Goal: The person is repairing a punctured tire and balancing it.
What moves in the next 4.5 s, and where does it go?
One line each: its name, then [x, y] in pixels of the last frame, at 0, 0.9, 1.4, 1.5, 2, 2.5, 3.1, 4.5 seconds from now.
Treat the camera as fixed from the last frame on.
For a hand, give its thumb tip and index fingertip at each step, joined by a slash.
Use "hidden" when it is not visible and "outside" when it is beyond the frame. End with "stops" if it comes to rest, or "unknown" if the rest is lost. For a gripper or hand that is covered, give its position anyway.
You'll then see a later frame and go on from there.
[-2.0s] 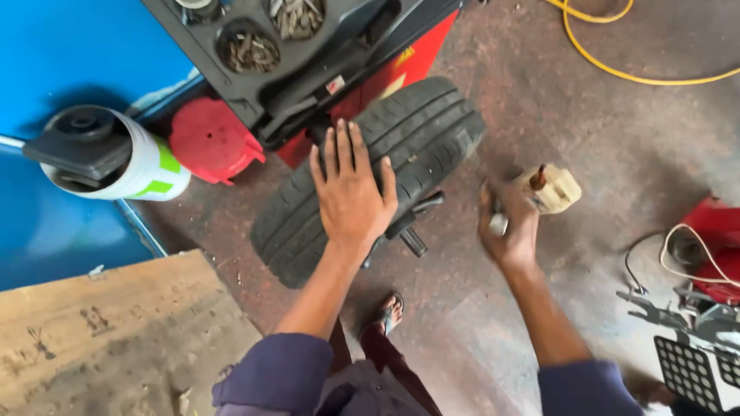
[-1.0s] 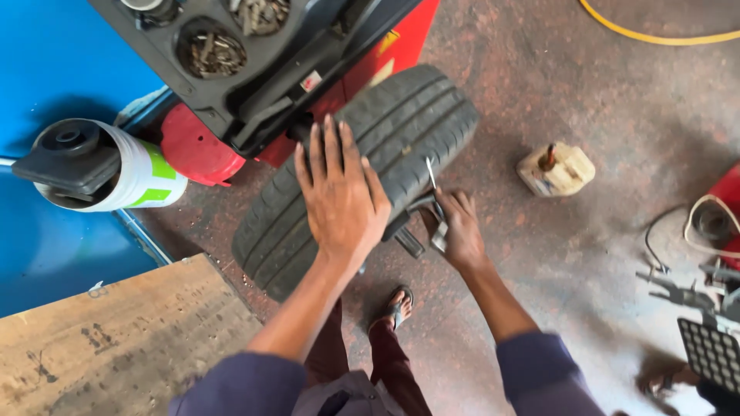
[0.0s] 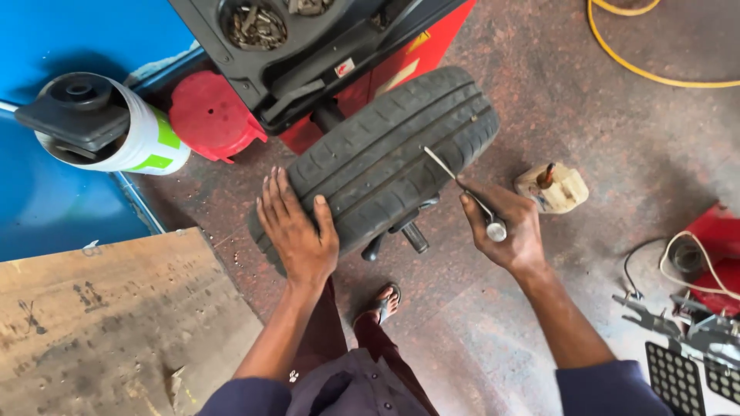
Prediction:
black car tire: [375, 169] [373, 161] [365, 172] [363, 173] [352, 173] [368, 187] [349, 176] [354, 180]
screwdriver with metal-capped handle: [467, 194] [467, 194] [426, 222] [428, 216] [445, 205] [421, 242] [411, 225] [409, 211]
left hand: [324, 195]/[282, 169] [323, 200]/[277, 176] [321, 198]/[274, 176] [321, 197]/[274, 175] [333, 188]/[281, 169] [332, 201]/[285, 182] [327, 193]/[278, 175] [319, 249]/[257, 210]
right hand: [469, 193]/[467, 176] [467, 196]/[457, 185] [428, 229]/[419, 216] [429, 223]/[418, 212] [449, 209]/[431, 192] [427, 248]/[413, 227] [414, 243]/[413, 228] [406, 218]/[403, 193]

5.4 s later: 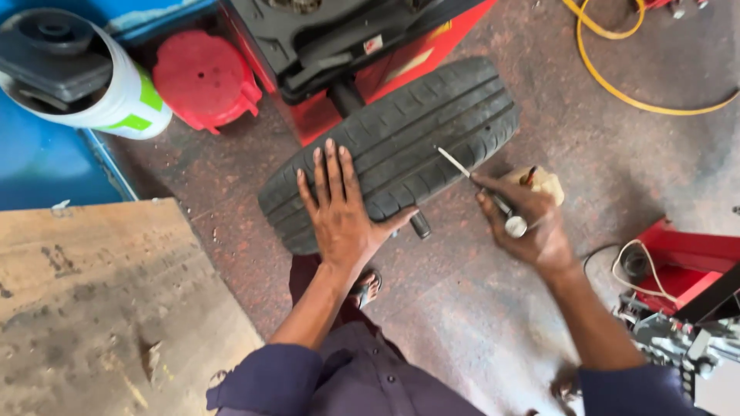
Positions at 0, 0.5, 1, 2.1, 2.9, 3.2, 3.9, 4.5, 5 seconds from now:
black car tire: [390, 155] [387, 149] [402, 147] [389, 146] [383, 140] [384, 143] [406, 153] [404, 143] [401, 144]
screwdriver with metal-capped handle: [481, 187] [497, 169] [474, 185] [470, 178] [451, 176] [468, 194] [487, 183] [485, 179] [494, 204]
left hand: [417, 215]/[339, 150] [424, 211]/[349, 148] [423, 195]/[350, 133] [436, 200]/[364, 137] [432, 201]/[361, 139] [433, 198]/[363, 137] [432, 205]/[360, 144] [429, 207]/[359, 149] [439, 198]/[394, 111]
right hand: [484, 201]/[481, 180] [501, 178]/[483, 163] [471, 185]/[473, 166] [472, 184]/[460, 169] [495, 181]/[471, 175] [475, 208]/[458, 182] [488, 188]/[479, 169] [490, 182]/[471, 169] [488, 210]/[494, 189]

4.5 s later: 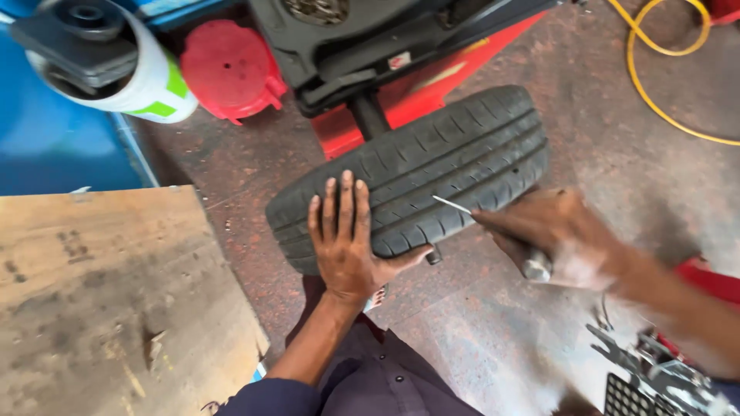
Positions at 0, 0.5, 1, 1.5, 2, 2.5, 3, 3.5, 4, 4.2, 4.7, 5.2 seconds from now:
black car tire: [407, 180] [404, 181] [421, 181] [427, 178] [410, 181] [400, 177] [404, 179] [401, 182] [402, 176] [408, 182] [409, 191] [400, 188]
screwdriver with metal-capped handle: [490, 228] [500, 250] [506, 250] [467, 232] [472, 234] [479, 213] [482, 228] [489, 213] [501, 224] [490, 236] [493, 239] [473, 209]
left hand: [428, 248]/[358, 183] [440, 239]/[399, 147] [418, 244]/[363, 167] [417, 243]/[364, 173] [422, 244]/[366, 168] [422, 247]/[368, 169] [429, 251]/[379, 173] [433, 252]/[386, 173] [429, 244]/[380, 174] [429, 244]/[377, 172] [436, 251]/[384, 177] [433, 249]/[383, 176]
right hand: [496, 231]/[476, 215] [492, 256]/[501, 233] [502, 256]/[506, 238] [455, 232]/[471, 217] [472, 242]/[469, 225] [518, 228]/[464, 196] [484, 241]/[476, 219] [534, 248]/[493, 205] [508, 231]/[486, 213] [495, 243]/[480, 221] [493, 245]/[486, 224] [480, 221]/[466, 198]

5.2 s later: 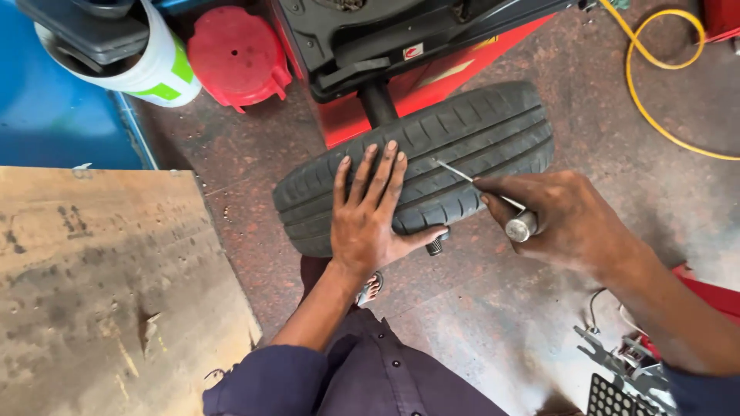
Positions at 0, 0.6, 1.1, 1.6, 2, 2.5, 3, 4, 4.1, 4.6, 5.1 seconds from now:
black car tire: [414, 168] [413, 161] [409, 157] [402, 152] [412, 157] [416, 167] [431, 165] [425, 158] [425, 157] [422, 152] [441, 163]
screwdriver with metal-capped handle: [486, 190] [499, 185] [484, 183] [486, 179] [469, 186] [551, 261] [504, 280] [496, 204] [509, 201] [520, 198] [496, 224]
left hand: [442, 230]/[399, 155] [441, 230]/[397, 155] [443, 229]/[398, 153] [442, 225]/[400, 150] [445, 229]/[400, 150] [455, 225]/[479, 176] [379, 250]/[318, 171] [435, 224]/[385, 131] [434, 223]/[386, 132] [435, 225]/[388, 141] [445, 232]/[401, 141]
right hand: [492, 202]/[479, 179] [496, 189]/[487, 181] [490, 208]/[472, 185] [499, 187]/[483, 173] [476, 211]/[465, 180] [539, 274]/[546, 254] [497, 289]/[507, 270] [495, 214]/[495, 198] [505, 211]/[502, 194] [526, 206]/[508, 189] [494, 232]/[496, 210]

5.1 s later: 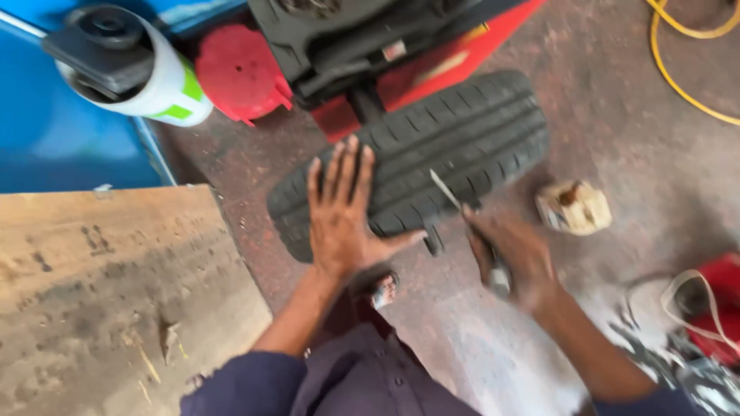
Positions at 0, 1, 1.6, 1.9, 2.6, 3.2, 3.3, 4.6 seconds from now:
black car tire: [407, 165] [389, 153] [398, 160] [392, 160] [391, 160] [376, 166] [374, 167] [384, 177]
screwdriver with metal-capped handle: [472, 224] [477, 212] [461, 226] [449, 225] [451, 219] [423, 201] [422, 199] [460, 232]
left hand: [420, 235]/[362, 147] [416, 228]/[358, 144] [416, 231]/[358, 146] [420, 232]/[362, 144] [419, 234]/[354, 146] [417, 230]/[328, 151] stops
right hand: [472, 232]/[468, 210] [484, 226]/[469, 205] [459, 236]/[451, 215] [464, 238]/[442, 210] [452, 223]/[442, 205] [428, 215]/[417, 191] [428, 211]/[412, 184] [463, 239]/[456, 222]

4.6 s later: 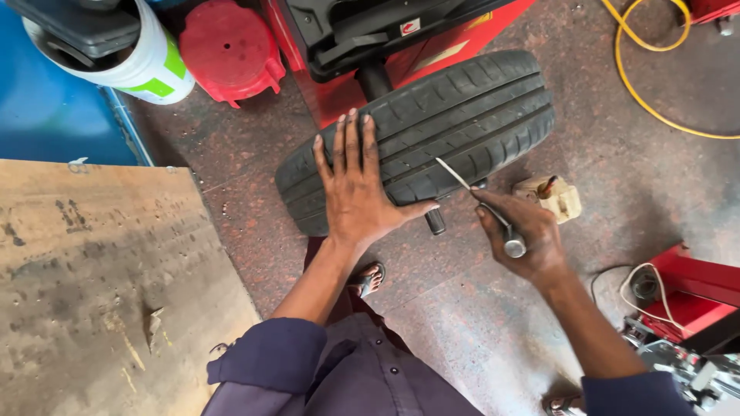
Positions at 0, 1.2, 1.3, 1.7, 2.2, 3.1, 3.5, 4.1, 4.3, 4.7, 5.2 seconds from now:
black car tire: [415, 142] [412, 130] [413, 129] [415, 122] [418, 127] [427, 120] [436, 121] [428, 123] [428, 119] [423, 114] [433, 121]
screwdriver with metal-capped handle: [480, 200] [475, 192] [482, 191] [492, 184] [475, 177] [531, 223] [520, 230] [515, 180] [516, 174] [533, 137] [519, 164]
left hand: [436, 209]/[363, 119] [440, 196]/[385, 96] [441, 196]/[385, 96] [445, 195]/[390, 97] [459, 195]/[394, 92] [392, 214]/[352, 103] [422, 205]/[372, 99] [396, 212]/[345, 116] [392, 214]/[341, 114] [438, 192]/[382, 87] [441, 193]/[394, 91]
right hand: [482, 207]/[477, 190] [474, 203]/[470, 180] [476, 202]/[475, 181] [492, 197]/[484, 179] [468, 190]/[468, 171] [524, 226]/[532, 211] [512, 236]/[519, 222] [510, 188]/[516, 171] [513, 183]/[515, 165] [541, 149]/[523, 126] [511, 172]/[508, 153]

